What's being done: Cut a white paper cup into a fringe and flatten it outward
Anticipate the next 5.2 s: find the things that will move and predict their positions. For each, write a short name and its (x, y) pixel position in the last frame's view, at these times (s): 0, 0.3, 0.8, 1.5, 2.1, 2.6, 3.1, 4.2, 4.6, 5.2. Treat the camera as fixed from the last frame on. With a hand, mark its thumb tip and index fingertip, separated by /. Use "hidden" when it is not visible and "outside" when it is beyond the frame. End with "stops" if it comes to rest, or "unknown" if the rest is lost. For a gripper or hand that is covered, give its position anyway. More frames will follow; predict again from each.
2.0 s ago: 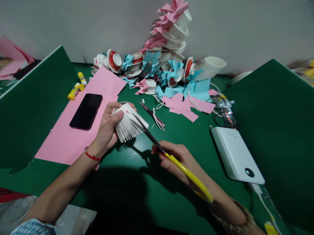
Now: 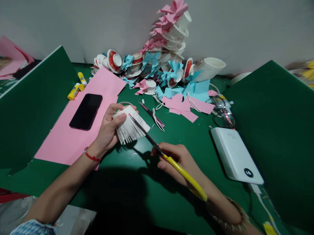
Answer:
right hand: (152, 162)/(155, 162) (151, 157)/(158, 165) (150, 157)/(160, 166) (148, 165)/(153, 158) (155, 174)/(154, 159) (158, 173)/(154, 158) (155, 171)/(152, 157) (159, 166)/(155, 159) (155, 164)/(156, 160) (150, 159)/(160, 164)

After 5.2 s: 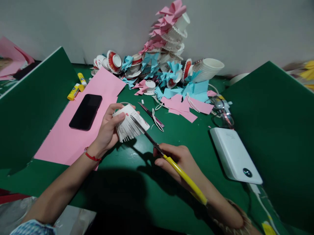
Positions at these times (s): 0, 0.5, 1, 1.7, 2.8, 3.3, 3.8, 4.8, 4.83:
left hand: (126, 113)/(120, 110) (129, 115)/(124, 111) (132, 118)/(127, 113) (132, 118)/(126, 112) (125, 111)/(118, 108) (125, 112)/(119, 108) (125, 112)/(119, 109) (131, 117)/(124, 113) (131, 117)/(124, 113)
right hand: (149, 159)/(159, 164) (150, 159)/(159, 165) (151, 159)/(158, 165) (147, 161)/(152, 159) (158, 171)/(152, 158) (152, 164)/(156, 163) (148, 159)/(159, 166) (151, 159)/(159, 166) (151, 159)/(159, 166)

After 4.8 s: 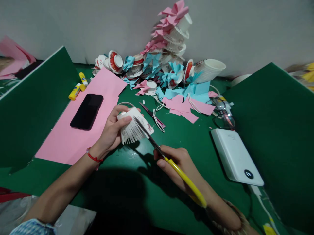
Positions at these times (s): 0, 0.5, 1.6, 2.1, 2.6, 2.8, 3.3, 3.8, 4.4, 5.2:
white fringed paper cup: (134, 126) (134, 126) (127, 121) (127, 121) (128, 121) (127, 121) (127, 121) (128, 122) stops
left hand: (132, 117)/(126, 113) (132, 117)/(127, 113) (123, 108)/(118, 107) (124, 108)/(119, 108) (125, 110)/(118, 110) (124, 109)/(118, 109) (124, 109)/(119, 109) (124, 109)/(119, 109) (125, 111)/(119, 110) (125, 112)/(120, 110)
right hand: (152, 159)/(160, 166) (150, 158)/(161, 168) (161, 188)/(154, 163) (162, 187)/(154, 163) (162, 184)/(151, 161) (163, 184)/(151, 162) (163, 184)/(153, 162) (161, 183)/(152, 162) (157, 172)/(152, 162) (150, 163)/(156, 166)

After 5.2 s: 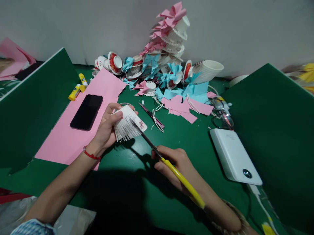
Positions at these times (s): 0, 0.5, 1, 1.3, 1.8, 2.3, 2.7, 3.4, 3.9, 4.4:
white fringed paper cup: (128, 123) (131, 125) (133, 127) (133, 127) (129, 123) (127, 121) (129, 123) stops
left hand: (124, 112)/(119, 111) (127, 114)/(122, 113) (131, 117)/(125, 116) (130, 117)/(125, 116) (128, 113)/(121, 110) (123, 110)/(117, 108) (127, 112)/(120, 110) stops
right hand: (149, 162)/(155, 165) (147, 167)/(154, 164) (148, 162)/(158, 167) (147, 161)/(158, 168) (142, 173)/(150, 160) (148, 178)/(152, 162) (151, 177)/(151, 160) (157, 173)/(151, 161) (153, 167)/(152, 162) (149, 164)/(153, 164)

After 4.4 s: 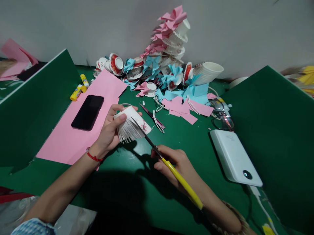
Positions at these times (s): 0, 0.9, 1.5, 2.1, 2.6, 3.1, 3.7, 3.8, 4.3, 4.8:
left hand: (126, 114)/(122, 112) (131, 117)/(126, 115) (132, 118)/(126, 115) (127, 112)/(122, 110) (127, 113)/(122, 110) (127, 114)/(122, 111) (127, 114)/(122, 111) (127, 114)/(122, 111) (128, 115)/(123, 112) (133, 117)/(128, 114)
right hand: (150, 163)/(154, 164) (149, 161)/(155, 166) (146, 161)/(154, 163) (157, 184)/(152, 163) (157, 181)/(150, 161) (156, 176)/(151, 161) (155, 175)/(153, 163) (153, 172)/(153, 163) (153, 162)/(156, 165) (153, 168)/(151, 162)

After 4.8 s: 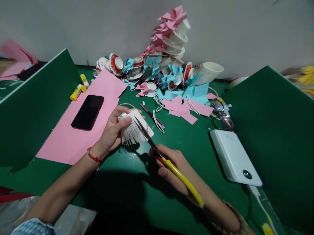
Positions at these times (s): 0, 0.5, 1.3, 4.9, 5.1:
white fringed paper cup: (134, 127) (136, 128) (135, 128) (149, 99) (146, 86)
scissors with yellow and red handles: (164, 160) (166, 160) (165, 160) (181, 140) (180, 138)
left hand: (133, 117)/(128, 114) (134, 118)/(129, 116) (134, 119)/(129, 116) (162, 111)/(148, 107) (134, 58)/(134, 67)
right hand: (154, 168)/(151, 162) (154, 163)/(155, 165) (150, 160)/(159, 169) (182, 136)/(159, 145) (181, 131)/(157, 141)

